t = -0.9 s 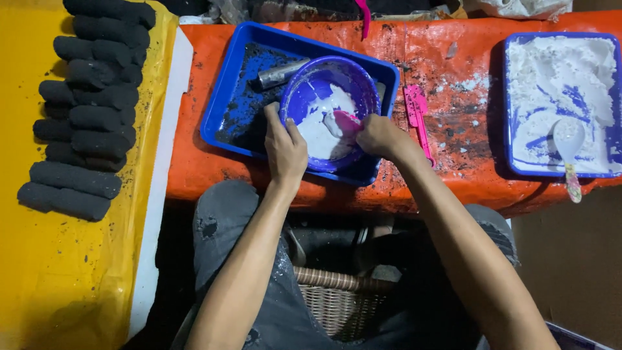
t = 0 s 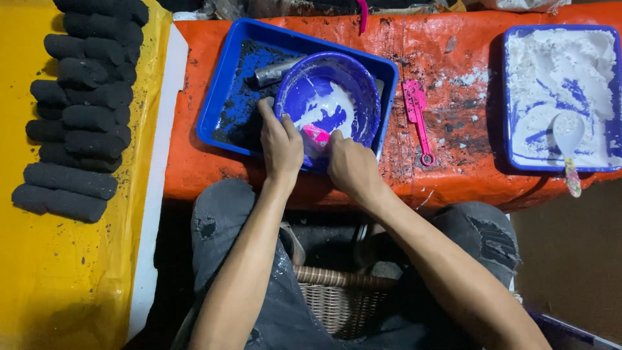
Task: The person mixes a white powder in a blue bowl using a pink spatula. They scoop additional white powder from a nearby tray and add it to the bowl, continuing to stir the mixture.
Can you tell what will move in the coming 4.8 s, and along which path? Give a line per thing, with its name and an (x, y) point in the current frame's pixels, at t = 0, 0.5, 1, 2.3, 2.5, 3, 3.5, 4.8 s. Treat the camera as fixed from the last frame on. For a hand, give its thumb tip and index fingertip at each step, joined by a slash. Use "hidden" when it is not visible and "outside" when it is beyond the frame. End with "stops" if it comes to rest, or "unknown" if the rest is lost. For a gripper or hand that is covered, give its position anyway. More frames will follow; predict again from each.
pink spatula: (324, 139) (345, 121) (363, 86) (376, 86) (376, 83) (372, 84) (362, 97) (335, 113)
left hand: (284, 116)/(275, 97) (285, 120)/(273, 98) (287, 121)/(275, 99) (288, 118)/(272, 97) (286, 119)/(272, 97) (288, 119)/(273, 97) (289, 118)/(268, 97) (288, 106)/(287, 92)
right hand: (338, 159)/(339, 149) (352, 132)/(349, 127) (375, 102)/(363, 81) (380, 84)/(368, 86) (385, 91)/(370, 82) (380, 97)/(363, 80) (367, 106)/(361, 94) (341, 124)/(341, 124)

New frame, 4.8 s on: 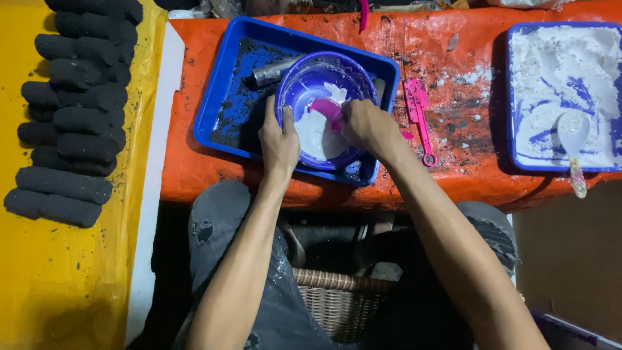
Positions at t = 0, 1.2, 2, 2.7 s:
pink spatula: (335, 114) (347, 98) (351, 117) (339, 133)
right hand: (342, 125)/(342, 125) (363, 115)/(357, 101) (368, 134)/(373, 137) (341, 153)/(346, 158)

